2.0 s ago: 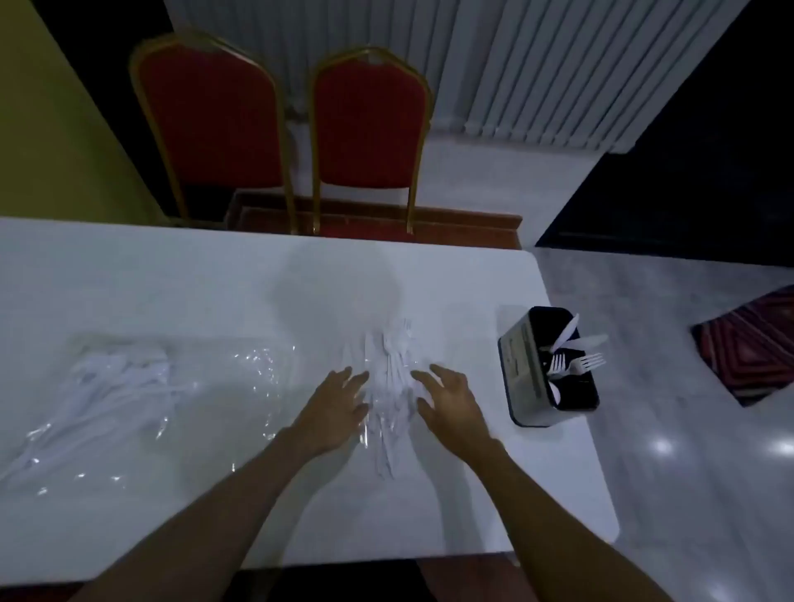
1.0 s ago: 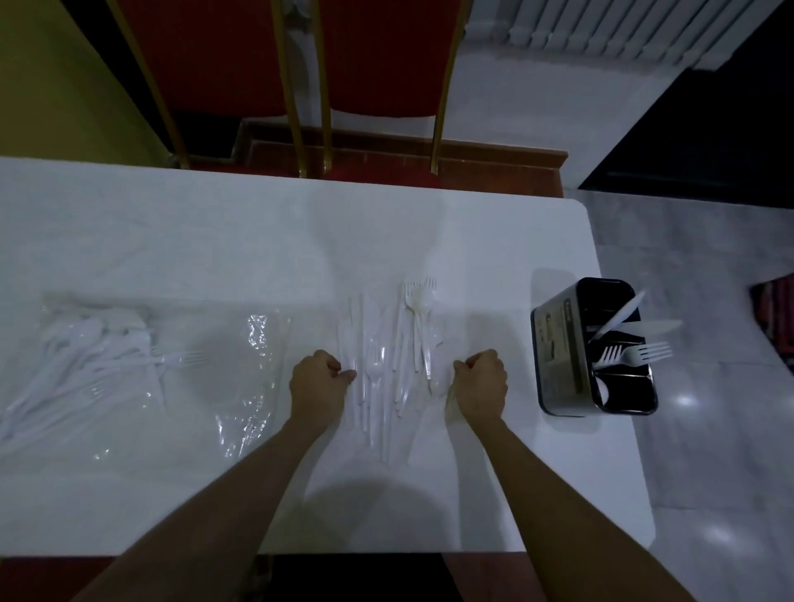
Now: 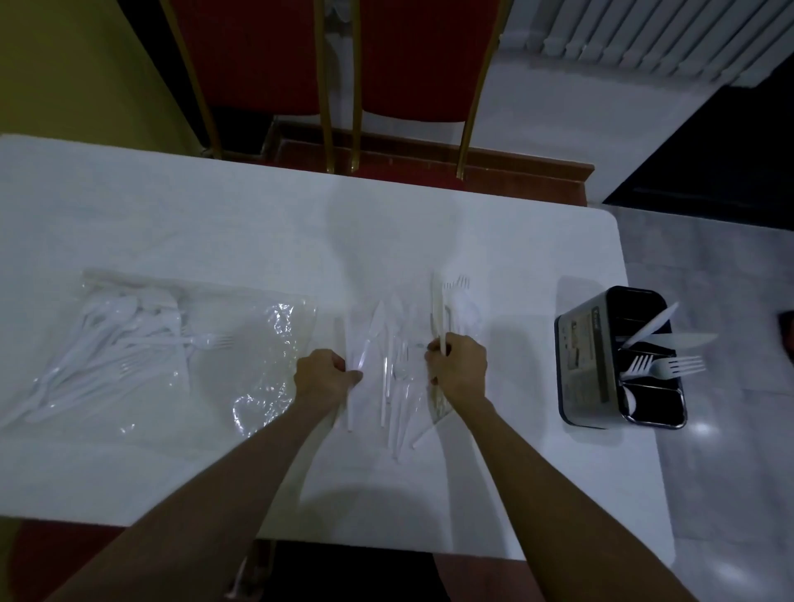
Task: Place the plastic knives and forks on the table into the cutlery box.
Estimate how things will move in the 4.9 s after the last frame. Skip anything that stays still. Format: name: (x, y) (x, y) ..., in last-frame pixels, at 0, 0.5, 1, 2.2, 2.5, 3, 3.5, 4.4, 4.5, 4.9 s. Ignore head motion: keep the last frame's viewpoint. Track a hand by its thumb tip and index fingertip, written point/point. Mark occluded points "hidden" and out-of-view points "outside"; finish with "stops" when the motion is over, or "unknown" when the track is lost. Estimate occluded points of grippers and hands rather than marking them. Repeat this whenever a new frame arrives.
bunch of white plastic knives: (355, 362) (349, 369) (345, 365) (338, 345) (412, 292) (662, 275) (644, 315) hidden hidden hidden
bunch of white plastic knives: (440, 333) (430, 331) (450, 324) (428, 340) (504, 313) (743, 308) (685, 318) (663, 329) stops
left hand: (362, 372)/(348, 377) (360, 378)/(346, 382) (354, 370)/(354, 365) (347, 356)/(348, 347) (426, 304)/(424, 295) (687, 292)/(667, 285) (649, 341)/(633, 327) (458, 322)/(474, 304) (425, 331)/(431, 314) (396, 364)/(375, 377)
right hand: (434, 352)/(430, 353) (381, 343)/(413, 332) (425, 327)/(429, 340) (400, 350)/(403, 344) (484, 317)/(488, 311) (740, 314)/(741, 329) (671, 334)/(687, 331) (580, 305)/(563, 287) (535, 321)/(518, 305) (424, 399)/(441, 400)

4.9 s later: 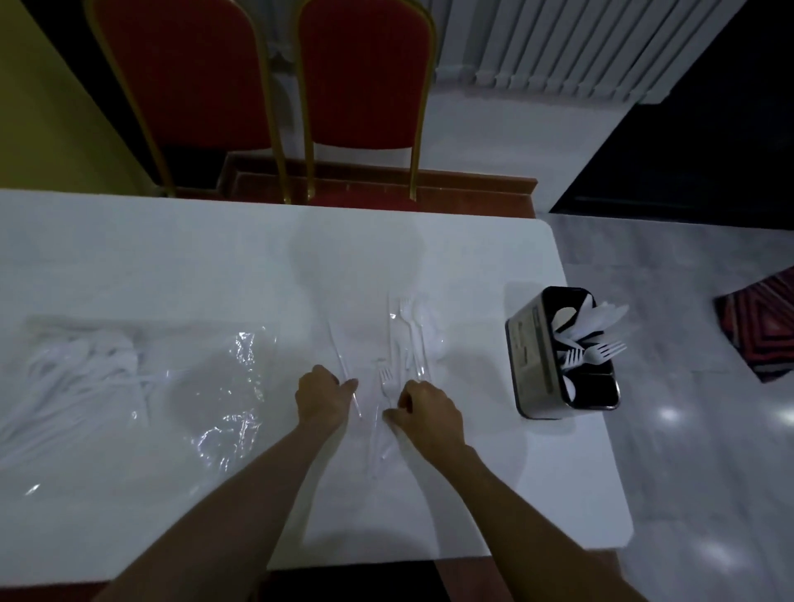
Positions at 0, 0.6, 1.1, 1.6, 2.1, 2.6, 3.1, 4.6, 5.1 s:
bunch of white plastic knives: (346, 370) (372, 405) (335, 367) (331, 371) (331, 371) (321, 385) (335, 377) (589, 282) (584, 303)
bunch of white plastic knives: (393, 341) (400, 349) (398, 344) (390, 334) (401, 327) (413, 312) (415, 346) (611, 307) (614, 303)
left hand: (359, 379)/(340, 394) (384, 417)/(360, 411) (345, 383)/(342, 391) (336, 380)/(328, 380) (339, 388)/(326, 394) (337, 388)/(316, 400) (342, 384)/(333, 390) (596, 289)/(570, 299) (582, 317)/(564, 320)
right hand: (388, 410)/(405, 409) (423, 373)/(431, 379) (406, 353)/(411, 354) (387, 347)/(388, 344) (397, 339)/(409, 324) (405, 333)/(415, 332) (413, 365)/(424, 375) (583, 335)/(601, 336) (588, 334)/(593, 324)

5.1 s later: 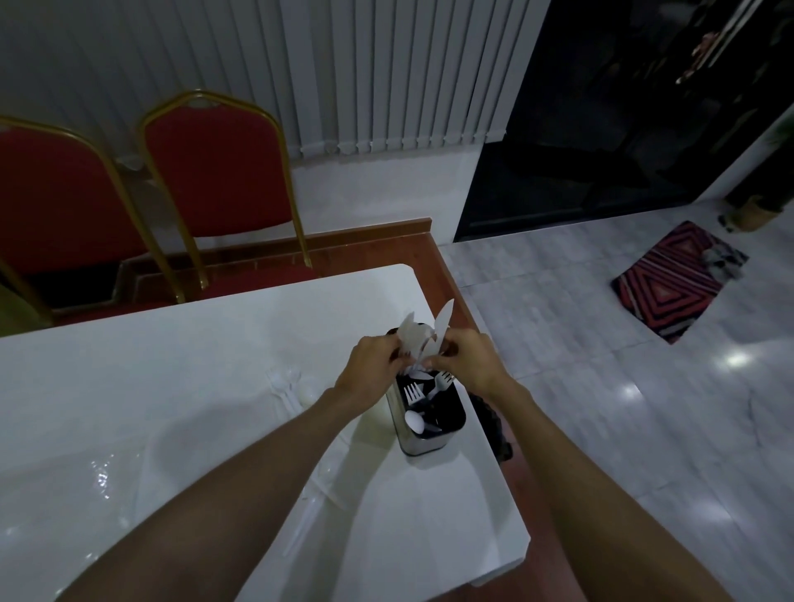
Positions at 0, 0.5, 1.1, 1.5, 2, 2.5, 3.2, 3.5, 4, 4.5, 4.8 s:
bunch of white plastic knives: (438, 333) (433, 341) (418, 354) hidden hidden hidden hidden hidden hidden hidden hidden
bunch of white plastic knives: hidden hidden hidden (309, 400) (284, 439) (253, 446) (263, 437) (267, 435) (244, 445) (215, 474) (217, 478)
left hand: (409, 354)/(397, 361) (405, 367)/(401, 350) (353, 368)/(354, 354) (310, 402)/(298, 402) (281, 427)/(276, 454) (259, 447)/(254, 459) (303, 448)/(259, 444) (280, 448)/(254, 449) (247, 463)/(242, 475) (221, 491)/(210, 498) (224, 498)/(212, 511)
right hand: (424, 366)/(427, 356) (424, 343)/(435, 358) (428, 358)/(432, 342) (355, 394)/(360, 392) (317, 477)/(332, 477) (310, 443)/(326, 436) (321, 431)/(330, 432) (320, 431)/(330, 432) (308, 437)/(315, 437) (297, 506)/(301, 481) (311, 496)/(296, 493)

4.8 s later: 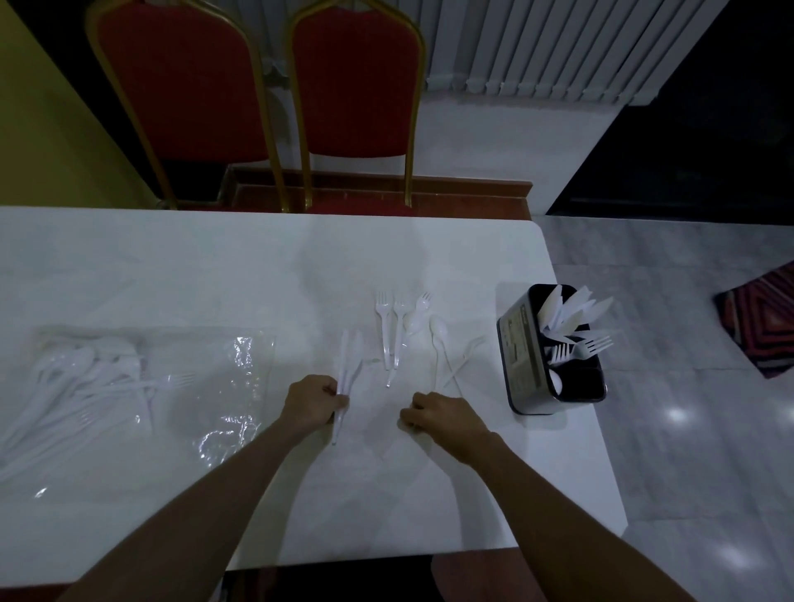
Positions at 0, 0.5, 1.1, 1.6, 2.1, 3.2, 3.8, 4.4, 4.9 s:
bunch of white plastic knives: (344, 382) (429, 291) (563, 286) (552, 319) hidden hidden hidden hidden hidden
white plastic fork: (385, 329) (385, 329) (385, 329) (385, 329) (389, 324) (360, 338) (357, 342) (334, 346) (327, 358)
bunch of white plastic forks: hidden hidden hidden hidden hidden (447, 347) (425, 320) (399, 329) (388, 332)
white plastic spoon: (409, 335) (409, 335) (409, 335) (409, 335) (409, 335) (409, 335) (348, 328) (324, 331) (321, 343)
left hand: (348, 402)/(337, 409) (437, 310)/(433, 314) (566, 302)/(564, 300) (541, 326)/(545, 306) (391, 336)/(386, 342) (383, 368)/(377, 371) (364, 354)/(351, 363) (346, 362)/(333, 364) (338, 376)/(324, 376)
right hand: (422, 422)/(409, 415) (490, 345)/(479, 332) (607, 306)/(581, 291) (602, 309)/(583, 290) (507, 306)/(491, 291) (433, 378)/(436, 378) (405, 333)/(414, 340) (387, 341)/(399, 340) (378, 353)/(389, 347)

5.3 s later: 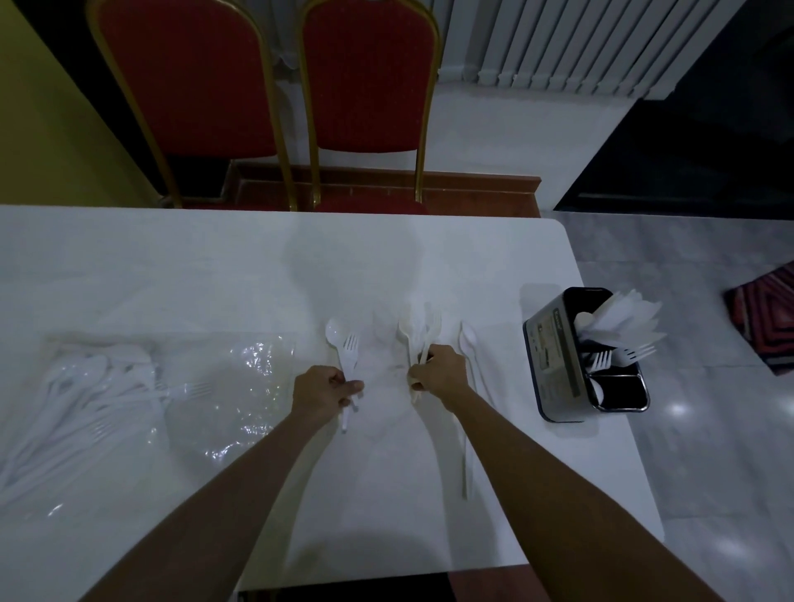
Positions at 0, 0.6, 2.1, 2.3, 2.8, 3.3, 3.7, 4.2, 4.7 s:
white plastic fork: (347, 376) hidden (633, 354) hidden hidden hidden hidden hidden hidden
bunch of white plastic forks: (419, 348) (434, 344) (612, 355) (609, 355) (601, 356) (601, 356) (601, 356) hidden hidden
white plastic spoon: (337, 351) (354, 360) (354, 360) (354, 360) (349, 358) (420, 375) (429, 366) (504, 320) (635, 375)
pair of white plastic spoons: (473, 385) hidden hidden hidden (470, 397) (473, 354) (484, 359) (571, 330) (656, 377)
left hand: (363, 387)/(349, 398) (346, 387)/(317, 393) (572, 349)/(584, 339) (505, 333)/(505, 326) (374, 358)/(339, 368) (428, 378)/(424, 380) (434, 373)/(432, 372) (507, 332)/(508, 333) (630, 385)/(620, 381)
right hand: (414, 378)/(416, 376) (424, 380)/(427, 375) (642, 370)/(651, 342) (601, 351)/(603, 333) (456, 439)/(471, 440) (465, 370)/(486, 357) (488, 379)/(497, 368) (558, 347)/(580, 376) (640, 393)/(675, 406)

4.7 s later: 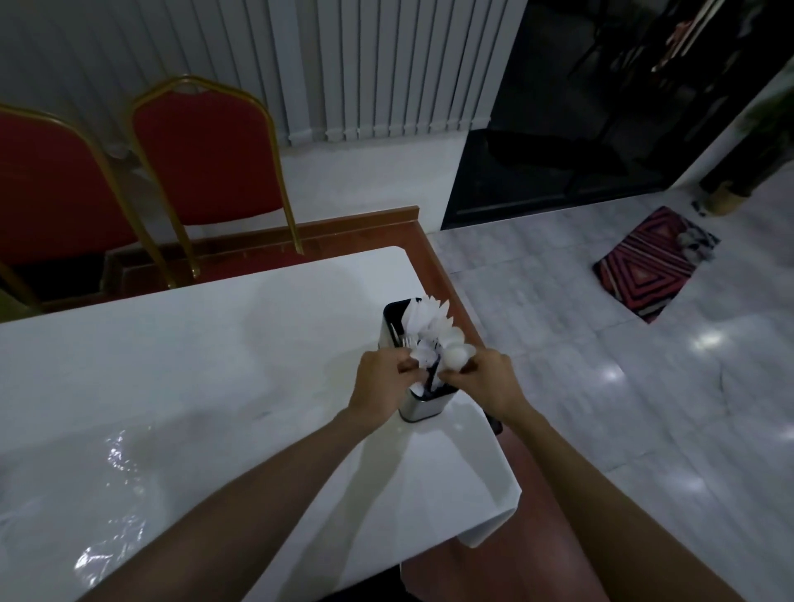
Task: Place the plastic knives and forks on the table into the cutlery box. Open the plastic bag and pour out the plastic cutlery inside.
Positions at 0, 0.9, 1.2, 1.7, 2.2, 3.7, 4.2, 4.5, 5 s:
clear plastic bag of cutlery: (72, 509) (72, 509) outside outside outside (18, 560) (50, 547) (31, 571) (98, 532)
pair of white plastic spoons: (454, 360) (436, 380) stops
left hand: (426, 373)/(421, 372) (213, 420)/(213, 407) (158, 519)/(116, 519) (120, 506)/(123, 502) (162, 479)/(166, 479) (103, 487)/(86, 485) (43, 469)/(71, 453) (76, 453)/(99, 415) outside
right hand: (443, 376)/(460, 380) (299, 383)/(285, 365) (244, 424)/(231, 411) (164, 478)/(172, 477) (176, 461)/(179, 477) (195, 462)/(209, 437) (239, 439)/(247, 434) (126, 492)/(125, 470) (183, 482)/(177, 479)

